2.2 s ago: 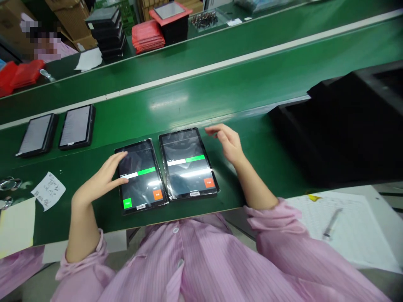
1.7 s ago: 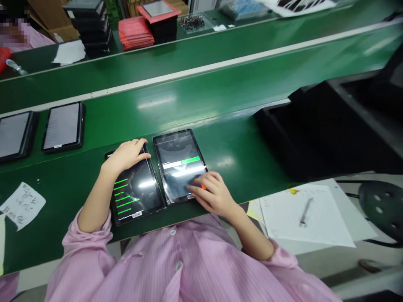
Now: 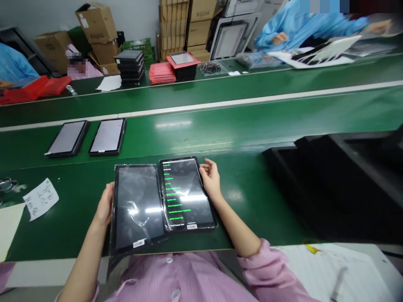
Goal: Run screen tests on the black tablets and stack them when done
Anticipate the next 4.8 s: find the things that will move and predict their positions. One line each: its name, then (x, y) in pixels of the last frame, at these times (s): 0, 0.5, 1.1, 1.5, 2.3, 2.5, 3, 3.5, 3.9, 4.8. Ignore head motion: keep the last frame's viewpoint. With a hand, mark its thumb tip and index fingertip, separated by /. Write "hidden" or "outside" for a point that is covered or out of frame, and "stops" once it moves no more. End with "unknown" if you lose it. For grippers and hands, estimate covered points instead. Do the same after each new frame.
black tablet: (138, 206) (157, 200) (184, 186) (188, 131) (198, 119) stops
black tablet: (187, 194) (187, 194) (194, 220) (192, 151) (230, 137) stops
black tablet: (67, 138) (67, 138) (67, 138) (67, 138) (87, 131) (87, 135) (107, 159) (131, 195) stops
black tablet: (108, 136) (108, 136) (108, 136) (108, 136) (129, 128) (131, 127) (156, 145) (181, 200) stops
left hand: (113, 180)/(123, 183) (128, 178)/(134, 175) (168, 187)/(171, 179) (134, 147)/(135, 142) (95, 146)/(99, 143) (97, 151)/(100, 147) (119, 184)/(119, 185) (126, 243)/(135, 237) (120, 213)/(114, 198) (111, 221)/(111, 203)
right hand: (201, 167)/(204, 160) (192, 208)/(189, 183) (204, 220)/(196, 220) (197, 153)/(199, 152) (144, 137)/(142, 140) (141, 137)/(143, 141) (172, 158)/(175, 160) (209, 246)/(213, 260) (163, 223)/(160, 204) (173, 234)/(170, 206)

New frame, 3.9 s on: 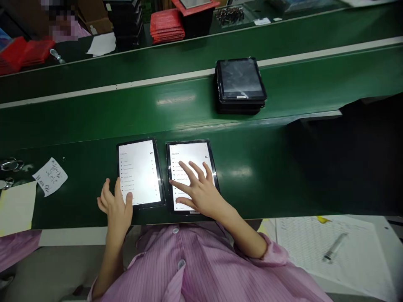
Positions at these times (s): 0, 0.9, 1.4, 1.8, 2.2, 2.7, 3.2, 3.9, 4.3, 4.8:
left hand: (130, 191)/(123, 177) (122, 198)/(120, 181) (124, 197)/(120, 177) (127, 192)/(122, 173) (137, 153)/(138, 141) (150, 138)/(153, 141) (152, 145)/(153, 141) (151, 138)/(155, 129) (157, 133)/(157, 144) (155, 132)/(154, 143)
right hand: (175, 199)/(170, 182) (185, 209)/(181, 183) (201, 201)/(199, 175) (189, 193)/(187, 174) (197, 171)/(192, 156) (203, 143)/(194, 140) (201, 145)/(194, 145) (206, 143)/(197, 148) (207, 142)/(197, 148) (214, 134)/(203, 137)

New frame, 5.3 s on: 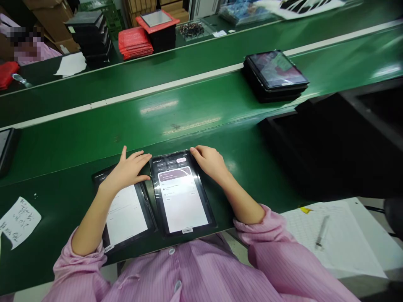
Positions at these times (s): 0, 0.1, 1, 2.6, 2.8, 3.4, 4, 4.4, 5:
left hand: (151, 174)/(153, 157) (153, 173)/(154, 158) (133, 163)/(132, 154) (126, 161)/(129, 162) (130, 160)/(130, 164) (127, 196)/(132, 156) (130, 190)/(139, 164) (131, 187)/(141, 177) (133, 188)/(140, 173)
right hand: (191, 148)/(193, 158) (190, 148)/(192, 158) (192, 144)/(184, 150) unknown

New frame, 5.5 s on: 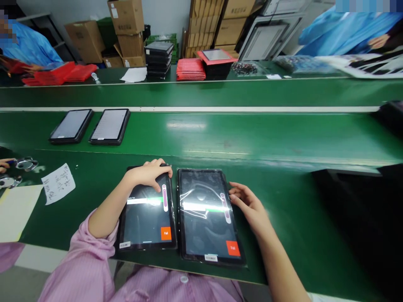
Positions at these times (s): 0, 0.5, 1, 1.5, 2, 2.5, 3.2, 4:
left hand: (158, 190)/(168, 179) (161, 193)/(169, 181) (160, 194)/(173, 171) (135, 207)/(140, 179) (122, 224)/(116, 193) (121, 232)/(118, 198) (122, 233)/(118, 199) (138, 211)/(140, 187)
right hand: (230, 193)/(230, 184) (236, 190)/(235, 184) (237, 192)/(236, 186) (241, 194)/(244, 191) (248, 230)/(229, 226) (205, 261)/(194, 241) (211, 250)/(198, 240) (230, 220)/(220, 213)

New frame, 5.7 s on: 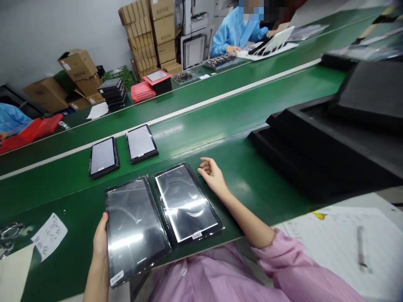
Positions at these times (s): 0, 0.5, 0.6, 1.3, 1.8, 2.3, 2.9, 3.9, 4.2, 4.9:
black tablet: (136, 228) (177, 206) (176, 206) (192, 132) (183, 129) stops
black tablet: (186, 202) (194, 180) (195, 176) (204, 148) (234, 126) stops
black tablet: (103, 157) (103, 157) (103, 157) (103, 157) (112, 152) (126, 166) (142, 203) stops
black tablet: (141, 143) (141, 143) (141, 143) (141, 143) (151, 139) (165, 156) (192, 192) stops
left hand: (111, 213)/(117, 212) (154, 201)/(154, 189) (156, 202)/(156, 190) (153, 160)/(150, 157) (116, 166)/(119, 162) (134, 190)/(133, 190) (142, 249)/(143, 248) (148, 240)/(129, 226) (150, 239)/(129, 220) (132, 234)/(125, 214)
right hand: (195, 171)/(196, 162) (225, 195)/(225, 178) (234, 207)/(230, 203) (213, 150)/(215, 148) (169, 147)/(171, 147) (183, 178)/(189, 180) (195, 217)/(189, 210) (191, 212)/(184, 202) (193, 211)/(186, 199) (198, 203)/(195, 187)

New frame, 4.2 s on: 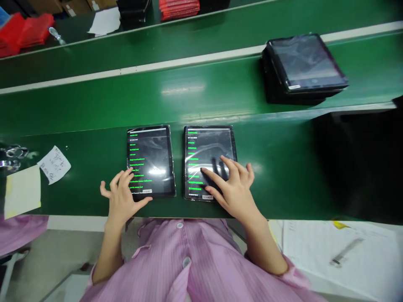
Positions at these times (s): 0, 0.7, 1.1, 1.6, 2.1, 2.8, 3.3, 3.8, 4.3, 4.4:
left hand: (153, 195)/(134, 174) (137, 189)/(131, 167) (134, 189)/(126, 164) (139, 179)/(133, 158) (174, 147)/(169, 136) (170, 154)/(165, 149) (157, 135)/(156, 134) (174, 116)/(170, 130) (168, 107)/(165, 126) (168, 111)/(165, 127)
right hand: (206, 184)/(202, 170) (217, 178)/(219, 161) (212, 177)/(211, 160) (248, 135)/(255, 107) (235, 129)/(225, 119) (233, 134)/(218, 136) (235, 129)/(219, 133) (251, 123)/(229, 125) (248, 121)/(232, 119) (242, 121)/(231, 121)

